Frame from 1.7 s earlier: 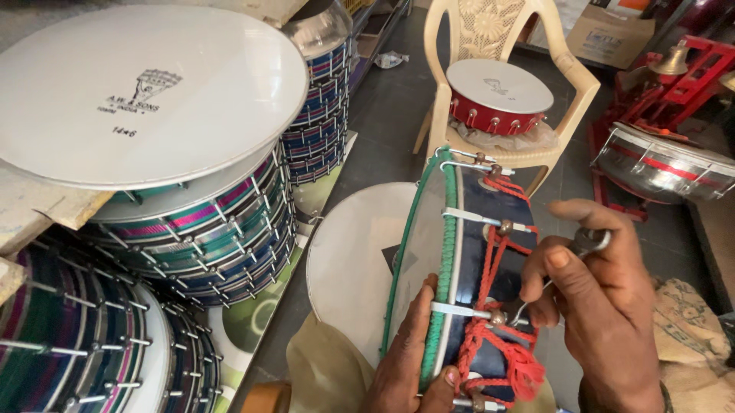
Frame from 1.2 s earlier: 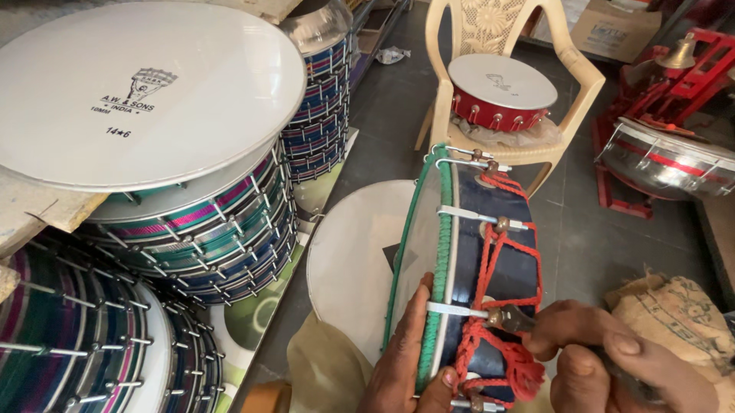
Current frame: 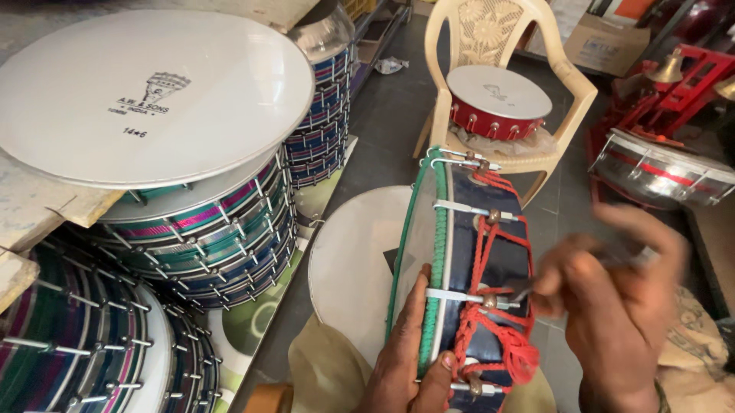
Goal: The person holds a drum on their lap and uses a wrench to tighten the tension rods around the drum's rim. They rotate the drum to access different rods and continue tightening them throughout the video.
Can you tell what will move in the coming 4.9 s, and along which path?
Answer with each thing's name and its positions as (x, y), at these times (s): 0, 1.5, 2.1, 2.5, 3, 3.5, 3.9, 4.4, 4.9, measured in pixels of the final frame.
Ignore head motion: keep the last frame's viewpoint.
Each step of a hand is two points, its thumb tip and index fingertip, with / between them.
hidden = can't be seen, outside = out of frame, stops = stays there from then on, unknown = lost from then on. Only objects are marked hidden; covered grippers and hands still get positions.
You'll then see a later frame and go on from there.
blue drum with green rim and red rope: (462, 281) (471, 289) (491, 296) (479, 299) (454, 299) (448, 303) (433, 303) (461, 302) (465, 264)
metal wrench: (568, 270) (544, 274) (603, 305) (610, 287) hidden hidden hidden hidden hidden
left hand: (442, 350)/(418, 276) (442, 360)/(415, 275) (476, 291)/(455, 209) (426, 324)/(418, 251) (420, 335)/(406, 262) (401, 351)/(392, 276) (375, 359)/(368, 290) (384, 383)/(377, 319) (388, 329)/(402, 300)
right hand: (583, 256)/(609, 210) (543, 245)/(537, 210) (615, 289)/(635, 241) (638, 276)/(653, 275) (438, 341)/(445, 323) (427, 341)/(434, 327) (424, 342)/(430, 332) (465, 278)/(471, 277) (471, 253)/(476, 257)

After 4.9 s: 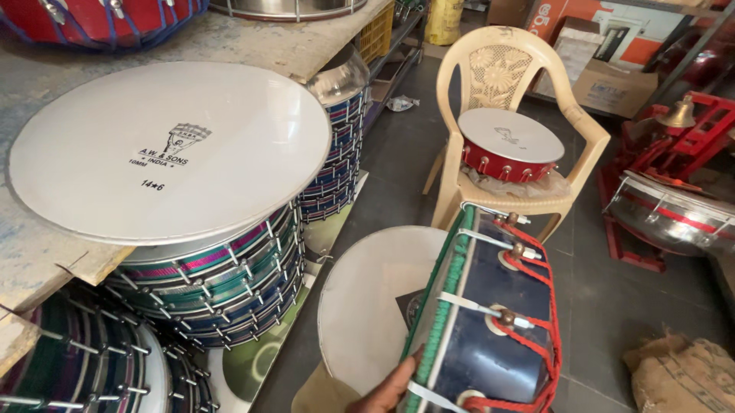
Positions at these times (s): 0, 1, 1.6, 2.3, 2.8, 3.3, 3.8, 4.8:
blue drum with green rim and red rope: (482, 315) (495, 326) (500, 319) (496, 318) (492, 323) (489, 333) (476, 333) (479, 344)
metal wrench: hidden (653, 303) outside outside outside (597, 407) outside (609, 405)
left hand: (406, 391)/(420, 357) (459, 364)/(449, 295) (496, 355)/(479, 285) (499, 349)/(460, 273) (488, 346)/(446, 275) (477, 399)/(442, 323) outside/(441, 340) outside/(445, 352)
right hand: (487, 301)/(492, 305) (681, 294)/(667, 298) outside/(693, 406) outside outside outside/(624, 409) outside (631, 409)/(659, 371)

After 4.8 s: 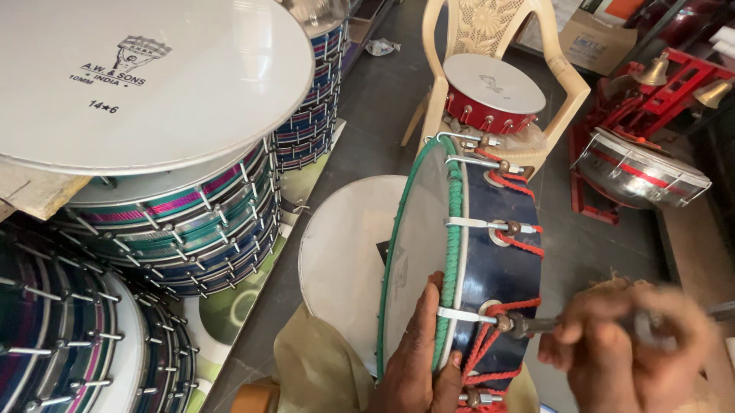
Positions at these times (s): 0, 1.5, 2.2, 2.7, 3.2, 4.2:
metal wrench: (586, 327) (575, 358) (536, 357) (608, 335) (585, 327) (571, 288)
left hand: (449, 355)/(427, 282) (448, 360)/(427, 293) (450, 359)/(430, 293) (449, 360)/(427, 290) (448, 359)/(432, 310) (448, 357)/(432, 308)
right hand: (607, 329)/(638, 294) (584, 357)/(601, 334) (562, 375)/(561, 365) (640, 315)/(664, 278) (588, 320)/(601, 287) (594, 258)/(603, 214)

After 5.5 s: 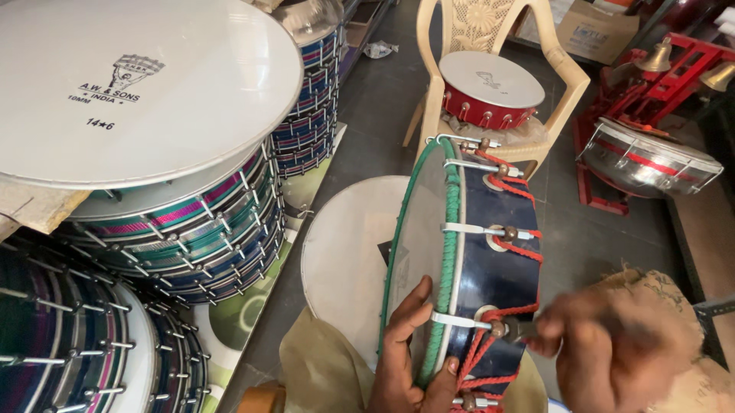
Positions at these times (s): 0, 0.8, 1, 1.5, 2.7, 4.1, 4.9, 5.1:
metal wrench: (568, 329) (589, 356) (570, 353) (554, 290) (567, 348) (571, 360) (565, 359) (574, 337)
right hand: (582, 323)/(588, 299) (605, 348)/(606, 344) (592, 360)/(618, 336) (580, 264)/(579, 235) (582, 349)/(605, 318) (586, 359)/(612, 332) (583, 367)/(604, 345) (577, 332)/(603, 302)

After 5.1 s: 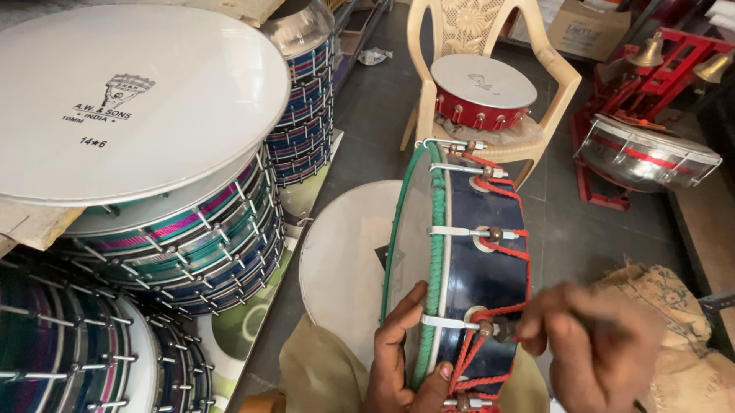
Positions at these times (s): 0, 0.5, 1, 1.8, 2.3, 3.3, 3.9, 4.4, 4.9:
blue drum with green rim and red rope: (455, 276) (456, 279) (455, 278) (455, 276) (462, 282) (443, 298) (444, 300) (452, 299) (479, 294)
metal wrench: (557, 325) (572, 350) (530, 279) (534, 284) (541, 286) hidden hidden hidden hidden
left hand: (440, 359)/(420, 305) (443, 358)/(420, 303) (446, 358)/(425, 305) (440, 359)/(415, 299) (471, 268)/(433, 186) (395, 363)/(376, 292) (389, 373)/(369, 302) (391, 384)/(372, 325) (410, 363)/(419, 335)
right hand: (559, 320)/(583, 289) (589, 346)/(618, 316) (535, 250)/(528, 219) (539, 256)/(540, 221) (547, 263)/(547, 225) (512, 255)/(491, 255) (457, 288)/(442, 294) (454, 302)/(441, 307) (485, 286)/(473, 288)

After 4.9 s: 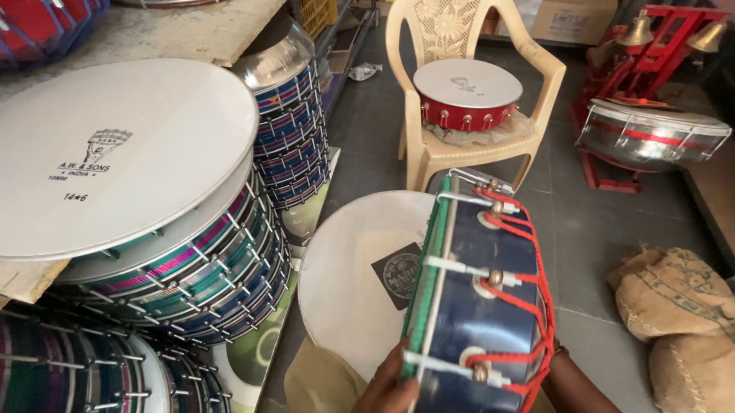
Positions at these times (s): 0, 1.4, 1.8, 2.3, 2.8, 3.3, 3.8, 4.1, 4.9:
blue drum with green rim and red rope: (478, 298) (476, 267) (477, 269) (467, 276) (455, 275) (454, 279) (453, 286) stops
metal wrench: hidden (612, 350) (563, 350) (558, 302) (561, 344) (583, 367) (534, 302) (573, 376) (536, 369)
left hand: (412, 376)/(420, 346) (472, 306)/(502, 262) (475, 322)/(501, 276) (457, 336)/(472, 281) (451, 337)/(467, 281) (450, 346)/(463, 285) stops
right hand: (486, 289)/(474, 292) (684, 356)/(639, 351) (598, 371)/(584, 363) (587, 272)/(594, 241) (571, 338)/(572, 330) (649, 379)/(623, 351) (546, 267)/(545, 227) (599, 365)/(588, 355) (560, 395)/(557, 378)

